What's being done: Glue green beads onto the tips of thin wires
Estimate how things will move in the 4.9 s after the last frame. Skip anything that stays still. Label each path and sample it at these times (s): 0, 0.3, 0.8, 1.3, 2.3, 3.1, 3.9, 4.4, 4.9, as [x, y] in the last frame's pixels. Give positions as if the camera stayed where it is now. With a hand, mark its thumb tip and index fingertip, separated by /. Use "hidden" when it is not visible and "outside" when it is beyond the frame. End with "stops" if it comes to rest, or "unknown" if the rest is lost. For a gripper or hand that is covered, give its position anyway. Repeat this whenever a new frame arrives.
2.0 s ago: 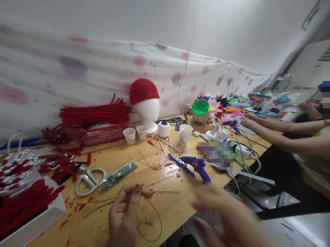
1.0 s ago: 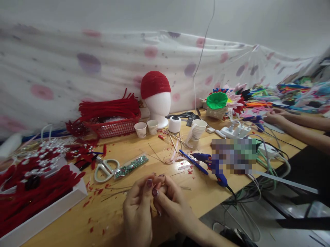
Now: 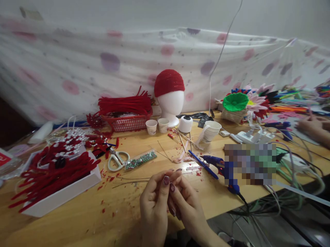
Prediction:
thin brown wire: [169, 193] [169, 193] [169, 193] [157, 184] [150, 179] [151, 192] [157, 198] stops
left hand: [167, 178]/[168, 173] [167, 177]/[168, 173] [167, 177]/[168, 173] [150, 167]/[148, 164] [127, 155]/[125, 153] [136, 161]/[134, 156] [143, 169]/[142, 162] [145, 168]/[144, 162] [146, 167]/[144, 160]
right hand: [171, 184]/[168, 192] [170, 184]/[165, 190] [169, 184]/[164, 188] [168, 182]/[164, 195] [165, 181]/[159, 193] [161, 200]/[152, 195] [174, 193]/[169, 230] [172, 208]/[172, 233] [167, 212]/[169, 232]

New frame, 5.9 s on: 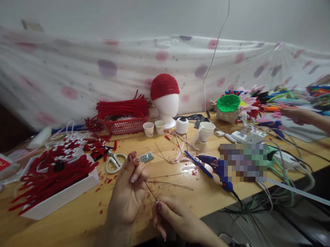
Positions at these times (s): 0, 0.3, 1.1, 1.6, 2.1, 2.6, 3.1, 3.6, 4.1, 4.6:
thin brown wire: [150, 189] [150, 189] [150, 187] [153, 184] [163, 152] stops
thin brown wire: hidden hidden hidden hidden [151, 179] [148, 173] [147, 173] [151, 174] [164, 172] [169, 189]
left hand: [135, 158]/[134, 153] [133, 157]/[134, 152] [128, 160]/[129, 154] [124, 161]/[126, 153] [127, 186]/[133, 179] [123, 183]/[126, 178] [120, 183]/[123, 181] [121, 184]/[124, 182] [138, 183]/[141, 185] [132, 176]/[131, 172]
right hand: [157, 201]/[154, 224] [156, 203]/[157, 226] [160, 196]/[162, 216] [164, 187]/[168, 203] [171, 160]/[172, 164] [170, 169]/[171, 173] [175, 169]/[174, 172] [182, 170]/[183, 174] [191, 173]/[195, 180] [201, 203]/[199, 210]

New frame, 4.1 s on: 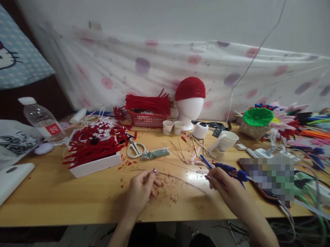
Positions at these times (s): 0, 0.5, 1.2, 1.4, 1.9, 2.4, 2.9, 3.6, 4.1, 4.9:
thin brown wire: [180, 168] [188, 182] [168, 197] [175, 213] [191, 209] [190, 205] [187, 211] [184, 206] [184, 207] [174, 174]
left hand: [156, 170]/[158, 174] [153, 163]/[153, 159] [139, 160]/[143, 160] [161, 168]/[165, 174] [180, 179]/[186, 180] [186, 188]/[189, 184] [189, 187]/[194, 191] [179, 180]/[183, 179] [178, 179]/[182, 179] [159, 151]/[157, 150]
right hand: [209, 175]/[211, 183] [220, 202]/[216, 208] [199, 180]/[195, 181] [179, 178]/[177, 168] [183, 185]/[193, 176] [188, 191]/[198, 182] [185, 190]/[194, 183] [182, 189]/[186, 197] [182, 191]/[186, 197] [187, 178]/[177, 192]

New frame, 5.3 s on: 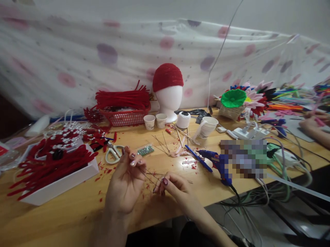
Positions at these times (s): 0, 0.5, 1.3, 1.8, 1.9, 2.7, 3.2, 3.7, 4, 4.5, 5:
thin brown wire: [150, 176] [154, 175] [153, 174] [154, 178] [154, 178] [155, 177] [156, 175] [159, 176] [158, 162] [155, 168] [155, 174]
left hand: [127, 152]/[126, 147] [138, 148]/[138, 143] [139, 150]/[140, 142] [137, 150]/[140, 143] [137, 149]/[141, 143] [139, 147]/[144, 142] [140, 148]/[143, 142] [144, 150]/[148, 143] [159, 159]/[161, 151] [153, 157]/[161, 158] [153, 159]/[161, 159]
right hand: [163, 179]/[160, 193] [166, 181]/[164, 191] [163, 180]/[164, 183] [163, 183]/[164, 187] [163, 184]/[166, 187] [162, 187]/[167, 184] [164, 184]/[172, 182] [165, 183]/[174, 181] [165, 182]/[173, 179] [164, 184]/[163, 181] [163, 182]/[160, 196]

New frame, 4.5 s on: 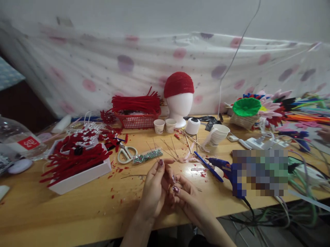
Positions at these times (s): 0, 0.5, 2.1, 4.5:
thin brown wire: [166, 172] [166, 177] [169, 149] [169, 149]
thin brown wire: hidden hidden [152, 176] [174, 172]
left hand: [166, 161]/[172, 162] [165, 162]/[172, 163] [125, 190]/[123, 178] [151, 180]/[158, 173]
right hand: [174, 188]/[173, 185] [174, 186]/[169, 200] [174, 174]/[176, 177] [197, 192]/[193, 191]

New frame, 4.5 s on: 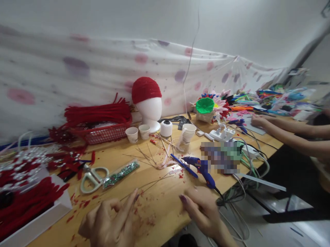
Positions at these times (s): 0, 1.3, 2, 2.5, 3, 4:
thin brown wire: [152, 184] [116, 218] [113, 237] [118, 232] [122, 232] [123, 227]
left hand: [126, 203]/[135, 191] [80, 203]/[94, 206] [97, 215]/[105, 204] [104, 217]/[109, 212] [115, 216]/[109, 206] [114, 215]/[111, 208]
right hand: [174, 201]/[172, 199] [138, 207]/[134, 220] unknown

